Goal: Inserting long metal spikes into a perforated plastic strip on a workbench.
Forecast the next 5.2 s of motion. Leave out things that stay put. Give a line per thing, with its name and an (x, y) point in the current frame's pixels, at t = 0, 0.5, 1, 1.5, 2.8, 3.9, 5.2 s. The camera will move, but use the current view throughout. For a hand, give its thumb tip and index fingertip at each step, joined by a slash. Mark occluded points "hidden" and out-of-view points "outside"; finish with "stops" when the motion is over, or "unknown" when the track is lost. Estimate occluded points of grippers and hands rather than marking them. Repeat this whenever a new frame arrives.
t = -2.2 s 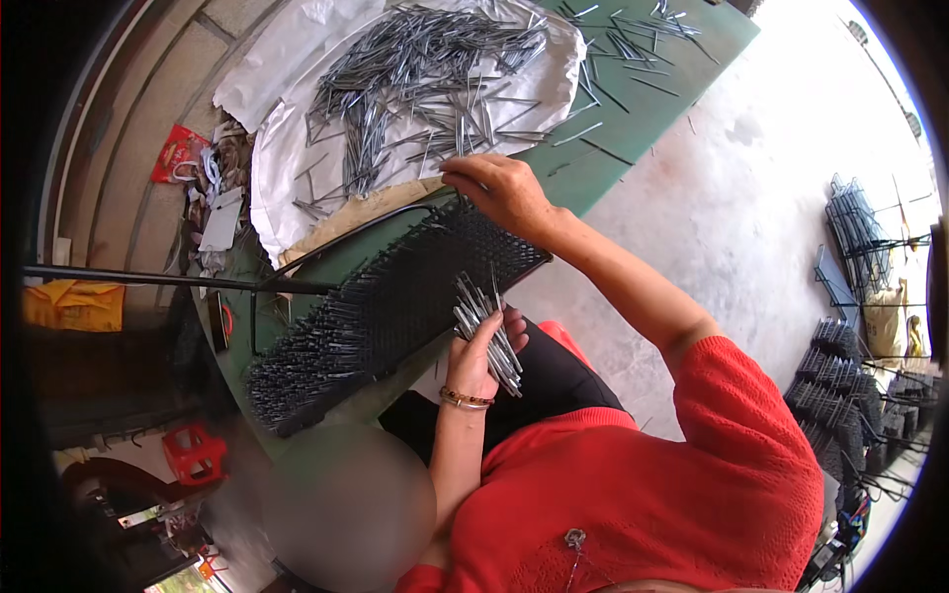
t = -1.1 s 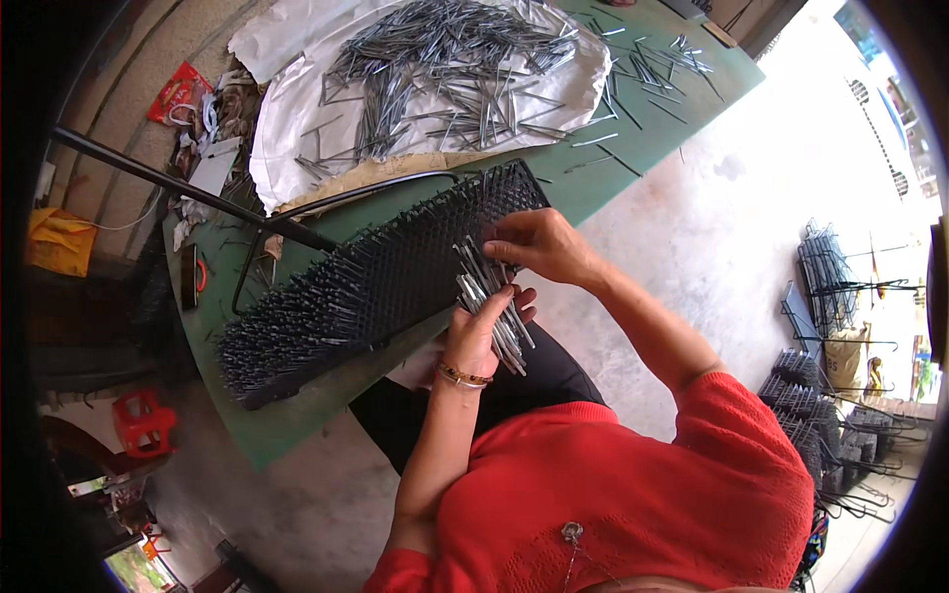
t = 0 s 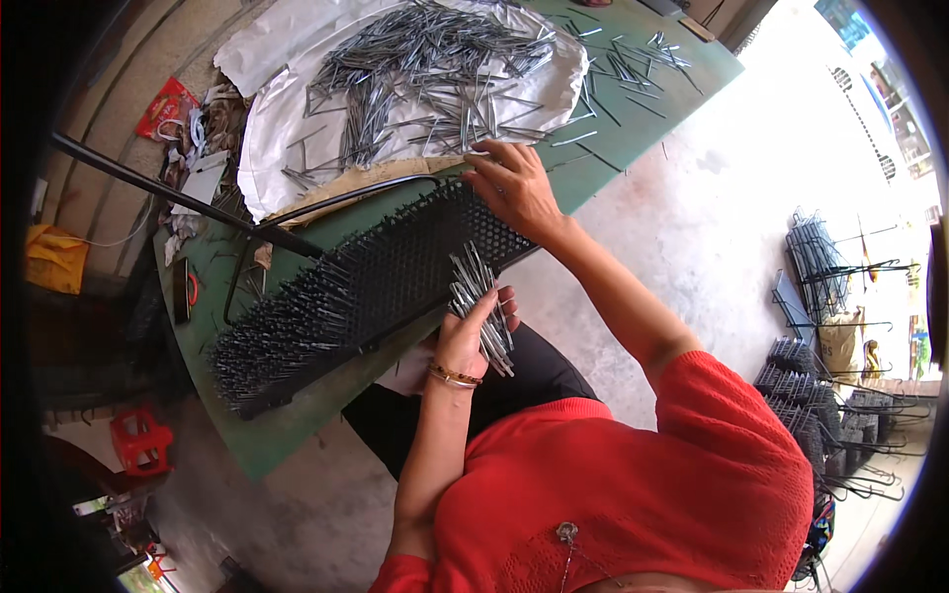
left hand: (491, 293)/(497, 284) (507, 294)/(508, 281) (505, 292)/(508, 282) (502, 295)/(505, 283) (510, 299)/(513, 283) (506, 298)/(510, 281) (502, 302)/(508, 296)
right hand: (475, 176)/(472, 162) (489, 255)/(497, 260) (507, 154)/(505, 147) (487, 156)/(486, 143) (485, 251)/(487, 258) (513, 140)/(512, 129) (505, 169)/(501, 151)

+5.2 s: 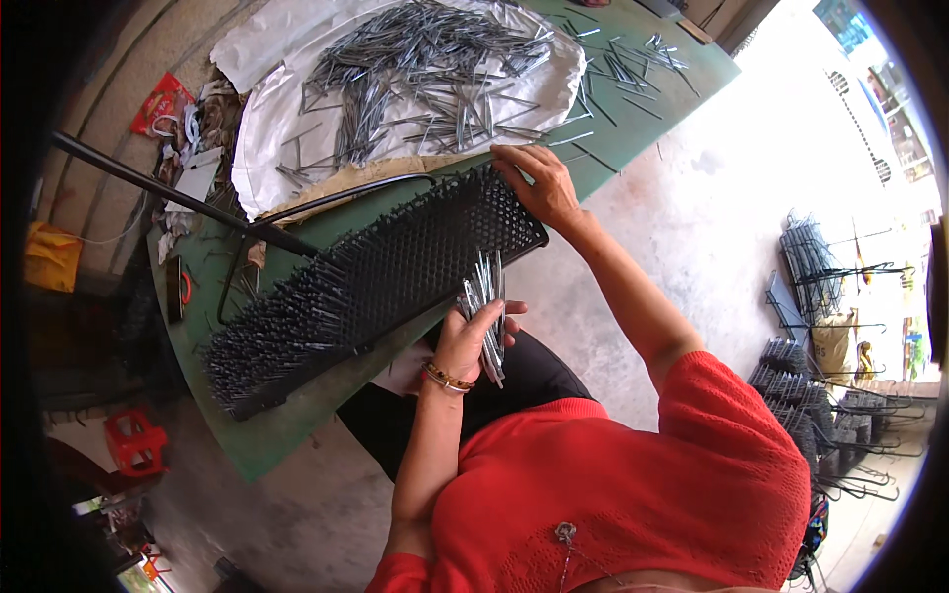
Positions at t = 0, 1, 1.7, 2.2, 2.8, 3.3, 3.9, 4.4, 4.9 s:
bundle of long metal spikes: (486, 314) (446, 331) (424, 348) stops
few thin metal spikes: hidden (438, 285) (368, 240) hidden hidden hidden hidden hidden hidden
left hand: (498, 304)/(504, 297) (456, 322)/(466, 308) (423, 325)/(431, 313) stops
right hand: (502, 170)/(498, 151) (433, 280)/(445, 288) (364, 213)/(375, 215) (357, 222)/(363, 210) (354, 239)/(350, 224) (357, 230)/(355, 213) (355, 247)/(343, 234) (361, 243)/(351, 229) (384, 272)/(380, 252)

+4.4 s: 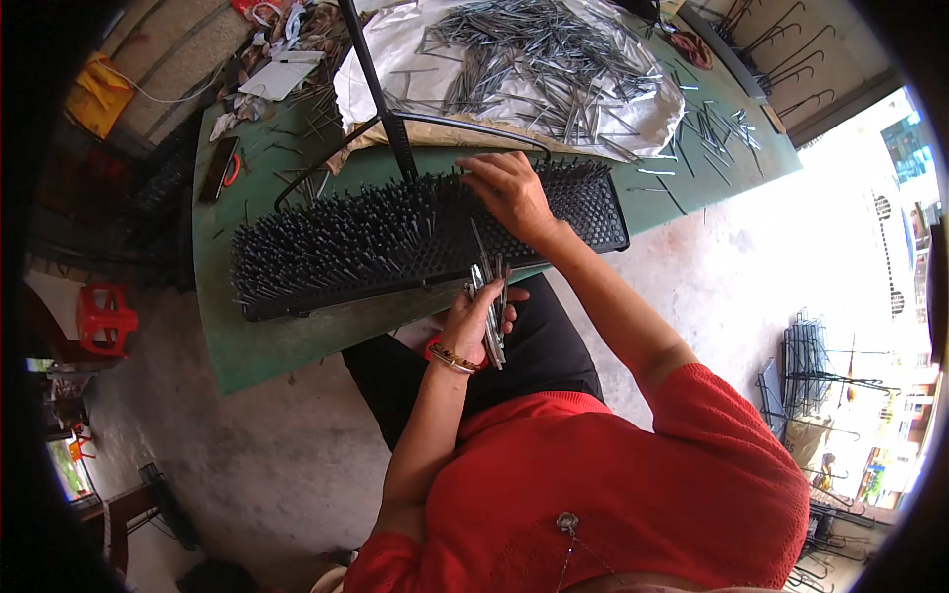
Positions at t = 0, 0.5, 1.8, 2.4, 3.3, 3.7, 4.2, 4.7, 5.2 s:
bundle of long metal spikes: (489, 307) (493, 301) (501, 292) (500, 298) (502, 298) (500, 298) (493, 298) (481, 300) (482, 300)
left hand: (498, 279)/(508, 277) (503, 278)/(512, 273) (512, 273)/(521, 260) (512, 282)/(521, 275) (512, 282)/(525, 275) (511, 281)/(522, 274) (501, 275)/(513, 263) (492, 280)/(500, 275) (495, 282)/(501, 273)
right hand: (470, 183)/(467, 165) (482, 218)/(481, 199) (509, 242)/(514, 251) (503, 162)/(505, 149) (493, 183)/(488, 158) (492, 183)/(481, 169) (490, 228)/(491, 231) (453, 169)/(456, 154) (453, 173)/(452, 155)

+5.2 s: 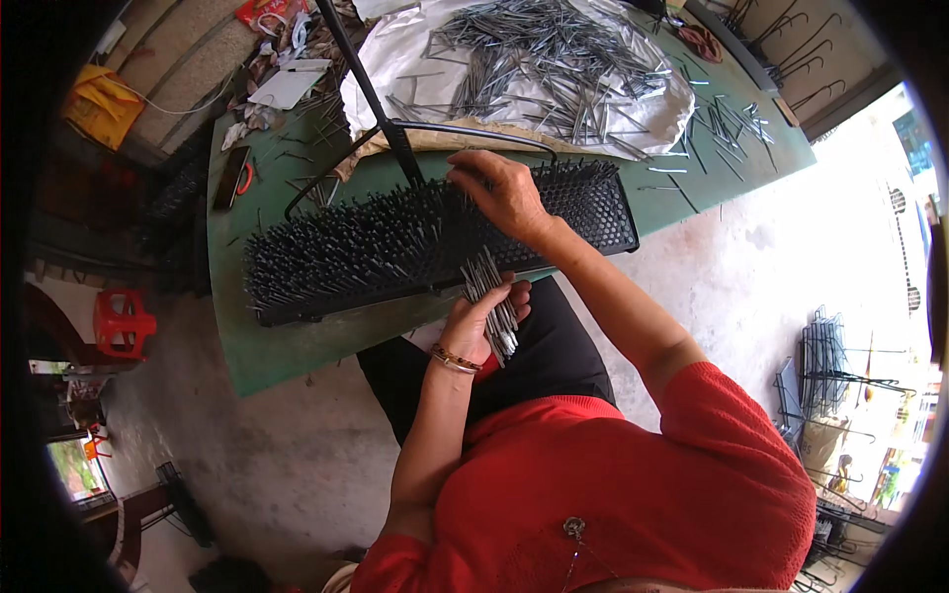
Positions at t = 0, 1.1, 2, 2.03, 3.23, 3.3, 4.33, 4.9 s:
left hand: (503, 286)/(510, 277) (498, 282)/(506, 273) (504, 283)/(515, 278) (504, 283)/(514, 277) (507, 281)/(519, 277) (507, 281)/(520, 277) (510, 271)/(523, 259) (519, 280)/(530, 274)
right hand: (457, 178)/(456, 161) (463, 195)/(464, 182) (465, 186)/(462, 169) (463, 192)/(459, 175) (478, 179)/(479, 162) (476, 181)/(477, 164) (500, 245)/(521, 258) (510, 158)/(513, 150)

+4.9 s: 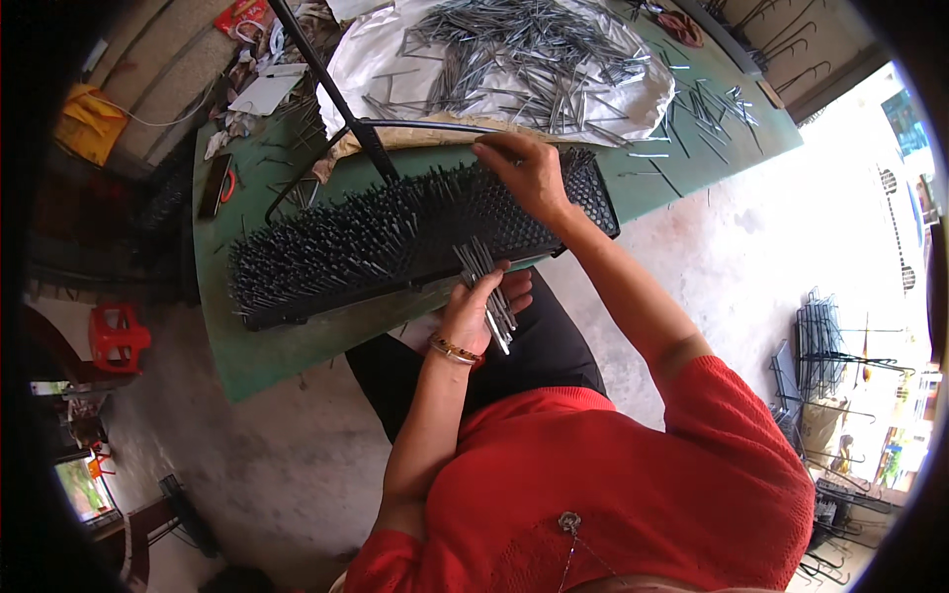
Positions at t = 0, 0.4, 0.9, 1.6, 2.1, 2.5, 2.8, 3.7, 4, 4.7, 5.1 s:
left hand: (498, 273)/(510, 266) (498, 275)/(507, 265) (497, 276)/(508, 267) (496, 274)/(506, 266) (507, 273)/(520, 264) (515, 272)/(529, 259) (511, 265)/(520, 257) (509, 273)/(519, 269) stops
right hand: (482, 151)/(486, 143) (478, 159)/(480, 146) (465, 173)/(466, 157) (472, 190)/(462, 173) (492, 243)/(498, 249) (501, 237)/(504, 243) (512, 214)/(518, 222) (491, 159)/(488, 149) (494, 153)/(496, 143) (495, 160)/(493, 139) (490, 175)/(480, 151)

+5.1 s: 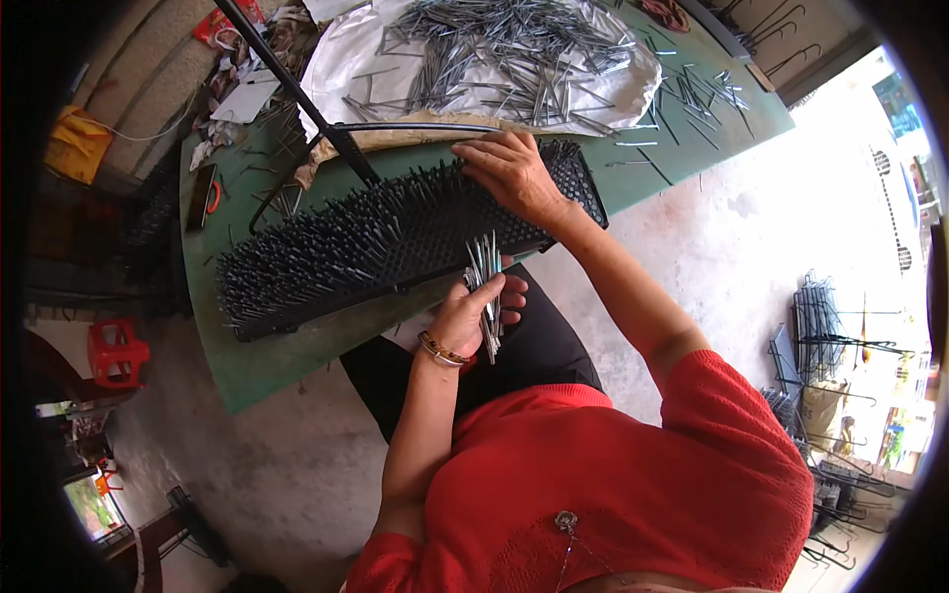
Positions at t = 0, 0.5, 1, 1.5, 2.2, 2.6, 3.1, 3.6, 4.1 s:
left hand: (499, 277)/(509, 264) (498, 270)/(508, 260) (497, 268)/(509, 259) (510, 267)/(525, 258) (514, 269)/(524, 261) (513, 269)/(524, 263) (514, 266)/(524, 259) (516, 269)/(526, 263) (516, 262)/(527, 255)
right hand: (471, 172)/(460, 149) (475, 166)/(456, 145) (479, 169)/(467, 145) (498, 212)/(503, 223) (515, 139)/(517, 128) (515, 143)/(516, 131) (511, 153)/(509, 140) (504, 165)/(502, 148) (513, 164)/(510, 145)

